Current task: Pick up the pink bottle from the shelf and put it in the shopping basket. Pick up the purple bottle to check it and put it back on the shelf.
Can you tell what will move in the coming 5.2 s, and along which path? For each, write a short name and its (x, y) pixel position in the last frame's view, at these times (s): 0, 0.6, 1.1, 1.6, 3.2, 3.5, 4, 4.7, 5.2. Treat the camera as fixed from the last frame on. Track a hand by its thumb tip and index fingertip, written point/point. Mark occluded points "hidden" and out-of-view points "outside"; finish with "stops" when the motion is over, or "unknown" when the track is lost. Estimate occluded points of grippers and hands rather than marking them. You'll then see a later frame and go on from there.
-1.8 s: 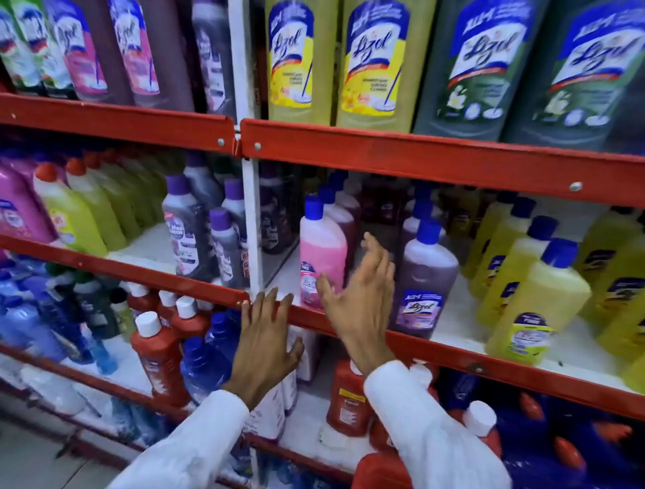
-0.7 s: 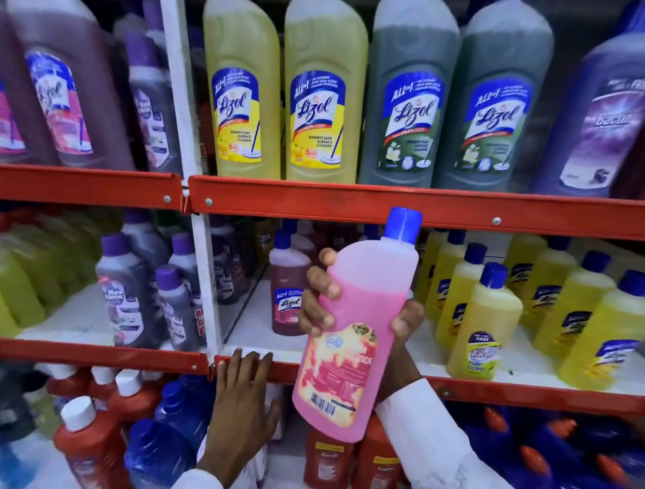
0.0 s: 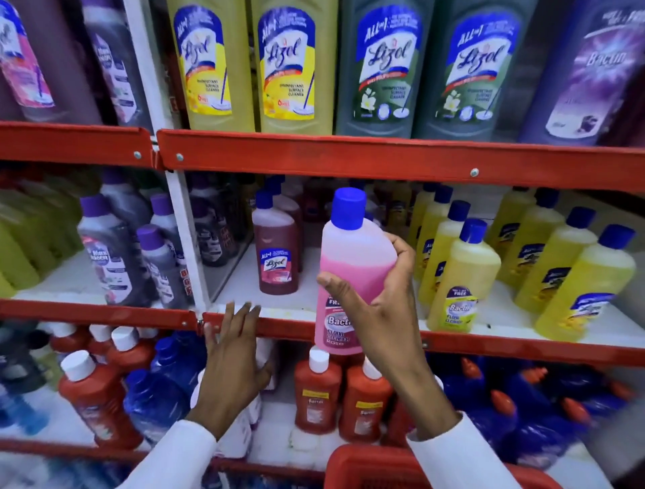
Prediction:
pink bottle with blue cap: (353, 275) (414, 449) outside outside stops
purple Lizol bottle: (375, 269) (375, 269) (375, 269) (375, 269) hidden (421, 265) (385, 258) (363, 270) (356, 274)
left hand: (273, 358)/(258, 304) outside/(405, 440) outside (372, 469)/(380, 440) (320, 359)/(325, 325) (320, 356)/(322, 323) (321, 355)/(325, 322) (323, 353)/(324, 319) (404, 356)/(406, 325)
right hand: (323, 278)/(378, 233) (410, 468)/(419, 415) outside (418, 457)/(406, 437) unknown

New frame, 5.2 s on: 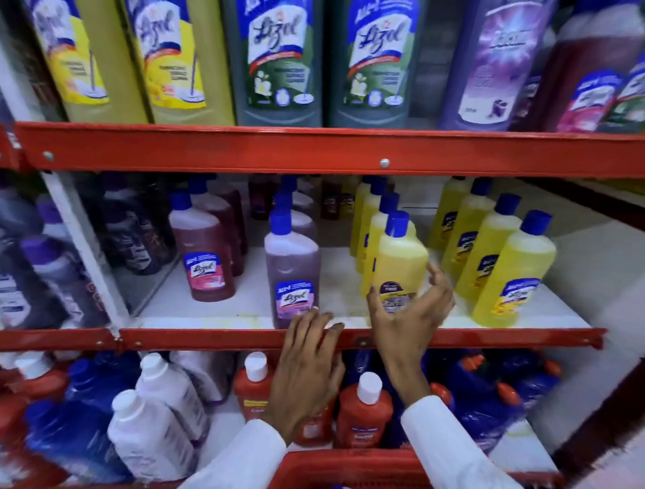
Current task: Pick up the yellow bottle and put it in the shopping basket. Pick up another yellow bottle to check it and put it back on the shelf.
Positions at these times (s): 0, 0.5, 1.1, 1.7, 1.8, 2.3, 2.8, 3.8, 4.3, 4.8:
yellow Bactin bottle: (399, 267) (439, 267) (462, 310) (469, 282) (471, 297) (437, 460) outside hidden hidden hidden
yellow Lizol bottle: (515, 271) (515, 271) (515, 271) (515, 271) (515, 271) (515, 271) (515, 271) (509, 269) (563, 265) (615, 276)
left hand: (337, 359)/(338, 326) (355, 363)/(355, 327) (360, 369)/(363, 329) (366, 370)/(360, 320) (382, 376)/(369, 323) outside/(429, 469) outside (450, 358)/(437, 320) (451, 356)/(442, 322) (443, 360)/(439, 325)
right hand: (374, 287)/(429, 267) (424, 273)/(435, 242) (480, 319)/(414, 268) (417, 280)/(494, 247) (424, 299)/(490, 261) (432, 473)/(441, 425) outside (483, 287)/(551, 262) (575, 267)/(555, 244) outside/(593, 233)

